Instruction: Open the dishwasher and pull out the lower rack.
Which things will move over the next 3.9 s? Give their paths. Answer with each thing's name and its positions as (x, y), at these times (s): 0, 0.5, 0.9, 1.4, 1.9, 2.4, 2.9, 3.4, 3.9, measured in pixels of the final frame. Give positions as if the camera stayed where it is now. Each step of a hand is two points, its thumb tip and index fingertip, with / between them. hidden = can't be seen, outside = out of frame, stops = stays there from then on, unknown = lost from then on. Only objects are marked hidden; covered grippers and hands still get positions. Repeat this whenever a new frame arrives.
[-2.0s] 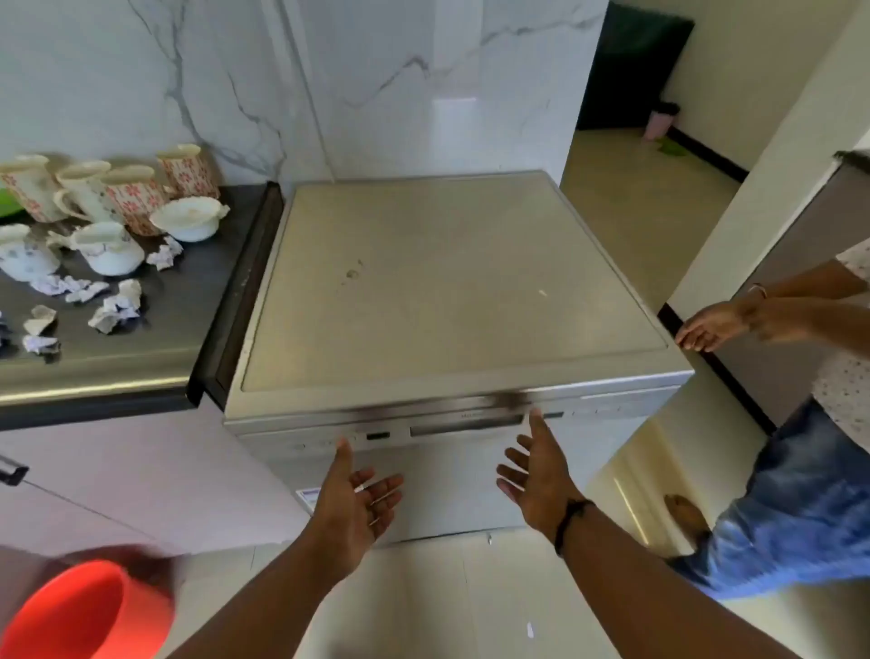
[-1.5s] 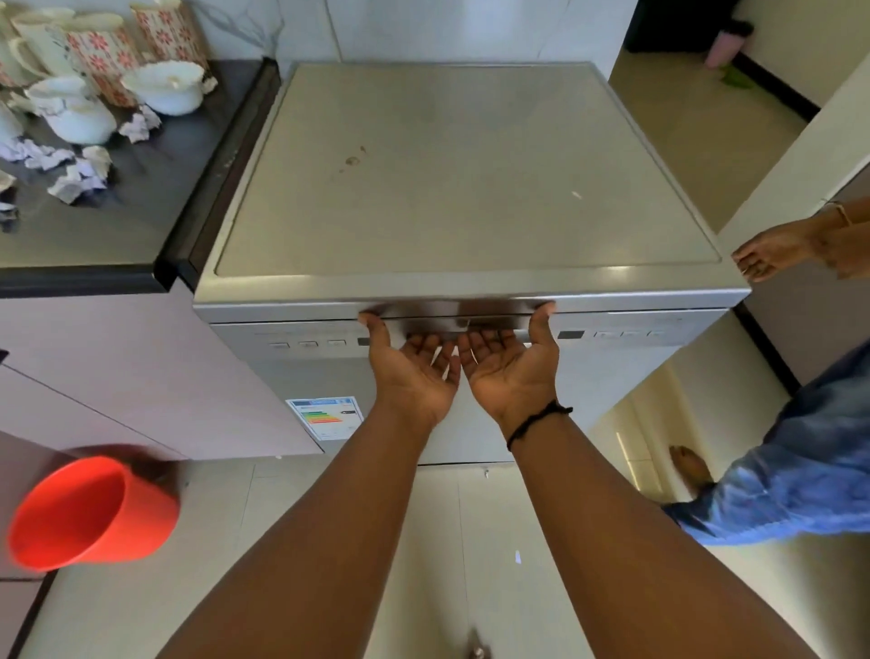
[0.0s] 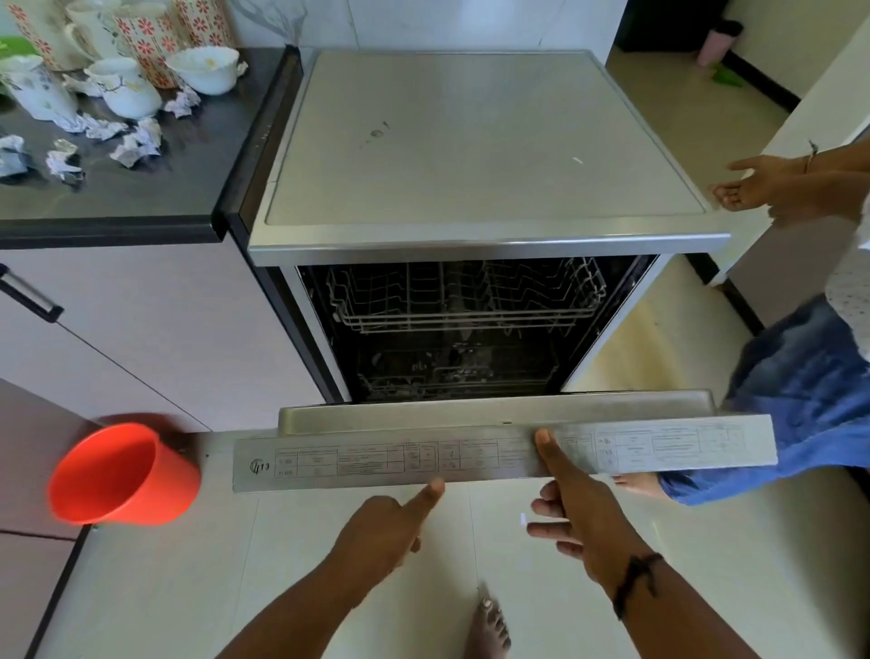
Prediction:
steel dishwasher door: (500, 435) (502, 445) (500, 481) (479, 584) (466, 544) stops
left hand: (436, 476)/(420, 525) (457, 465)/(414, 403) (466, 532)/(419, 459) outside outside outside (414, 525)/(393, 491) (429, 411)/(412, 375) (439, 446)/(416, 424)
right hand: (540, 434)/(535, 493) (524, 462)/(575, 388) (531, 525)/(552, 445) outside outside outside (510, 523)/(522, 487) (503, 407)/(510, 370) (515, 433)/(513, 420)

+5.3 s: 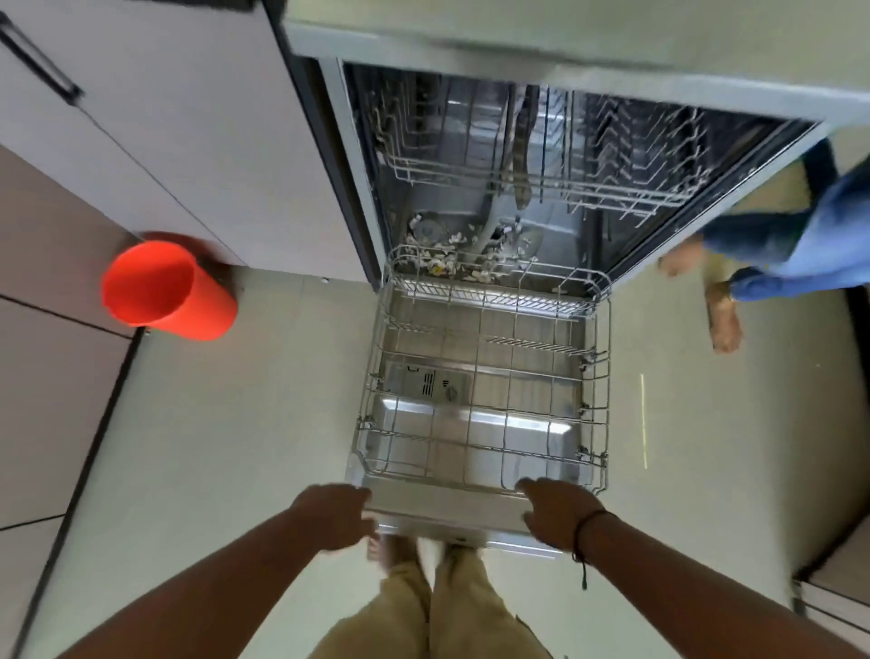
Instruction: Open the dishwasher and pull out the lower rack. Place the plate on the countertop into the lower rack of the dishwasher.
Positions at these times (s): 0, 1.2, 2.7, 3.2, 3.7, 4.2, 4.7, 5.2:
tan speckled plate: hidden outside outside outside outside outside (431, 270) (456, 384)
left hand: (380, 516)/(371, 486) outside outside outside outside outside (370, 216)/(383, 206) (458, 315)/(469, 309)
right hand: (523, 509)/(519, 479) outside outside outside outside (150, 114)/(180, 93) (427, 390)/(444, 397) (433, 467)/(432, 460)

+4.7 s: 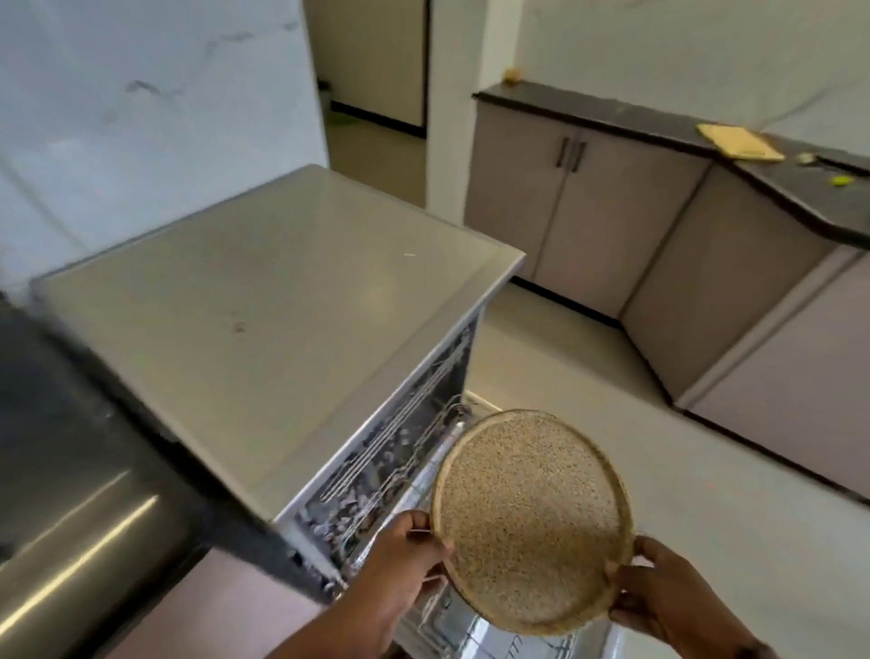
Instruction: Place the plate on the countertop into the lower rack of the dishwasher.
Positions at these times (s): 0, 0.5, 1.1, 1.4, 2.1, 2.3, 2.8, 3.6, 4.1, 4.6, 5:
tan speckled plate: (531, 522) (558, 559) (576, 476) (580, 453) (573, 464) stops
left hand: (450, 547)/(441, 532) (498, 522)/(506, 511) (543, 455)/(541, 449) (550, 432)/(546, 426) (553, 437)/(547, 432) (552, 439)/(548, 431) (514, 495)/(511, 470) outside unknown
right hand: (603, 573)/(608, 563) (614, 613)/(615, 609) (629, 503)/(624, 505) (629, 478)/(622, 478) (621, 485)/(613, 487) (619, 486)/(610, 479) (593, 516)/(603, 494) outside unknown

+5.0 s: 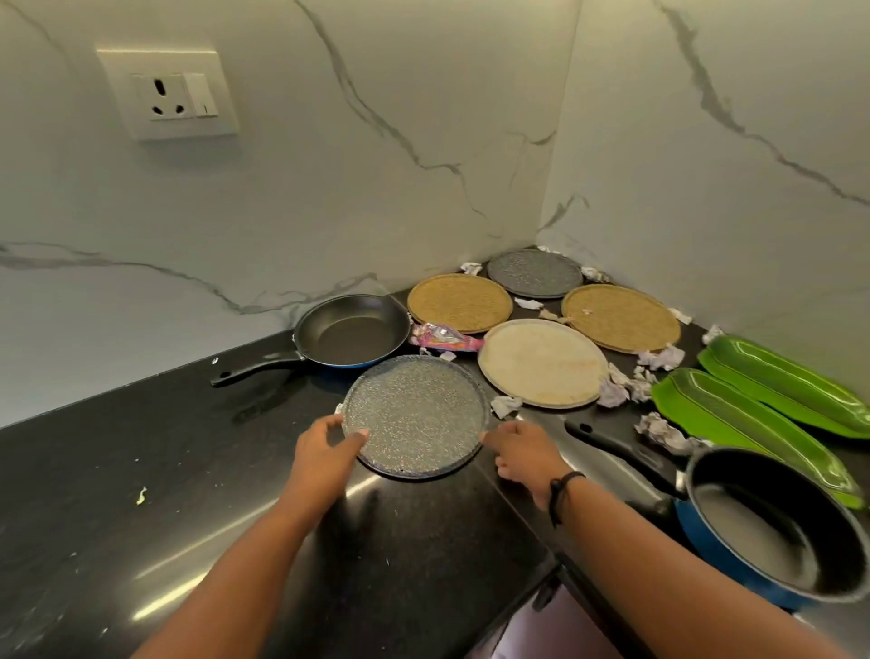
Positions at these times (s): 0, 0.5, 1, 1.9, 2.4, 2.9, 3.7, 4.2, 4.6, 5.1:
grey speckled plate: (416, 416) (409, 410) (458, 378) hidden hidden hidden hidden hidden hidden hidden
left hand: (367, 432)/(349, 419) (351, 416)/(350, 417) (378, 358)/(381, 348) unknown
right hand: (480, 436)/(487, 438) (471, 413)/(472, 414) (536, 430)/(534, 425) unknown

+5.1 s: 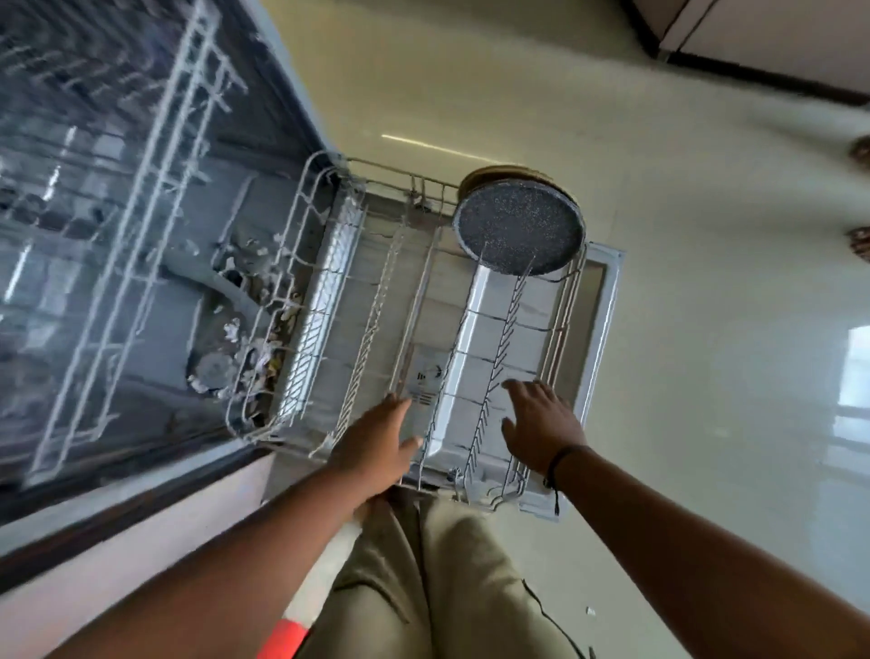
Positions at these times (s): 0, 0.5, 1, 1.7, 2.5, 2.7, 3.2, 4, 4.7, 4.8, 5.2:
cream plate: hidden hidden hidden hidden hidden hidden hidden hidden (514, 329) (556, 312) (524, 253)
left hand: (423, 433)/(409, 390) outside unknown
right hand: (505, 414)/(505, 375) (406, 602)/(381, 537) outside unknown

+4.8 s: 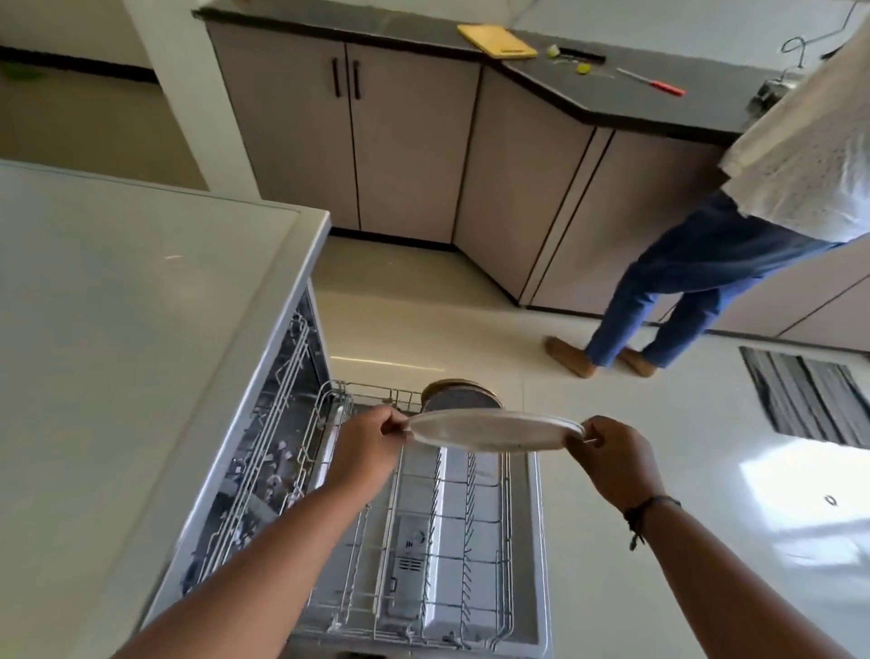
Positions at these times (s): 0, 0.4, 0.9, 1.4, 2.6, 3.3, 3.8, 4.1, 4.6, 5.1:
cream plate: (493, 429) (475, 422) (472, 426) (466, 421) (464, 429) hidden hidden hidden hidden hidden
left hand: (414, 432)/(415, 429) (412, 427)/(414, 426) (422, 429)/(424, 428) (427, 419)/(423, 418) (396, 573)/(344, 542) unknown
right hand: (568, 437)/(580, 447) (531, 438)/(534, 434) (517, 436)/(517, 435) (508, 429)/(508, 435) (456, 566)/(443, 513) unknown

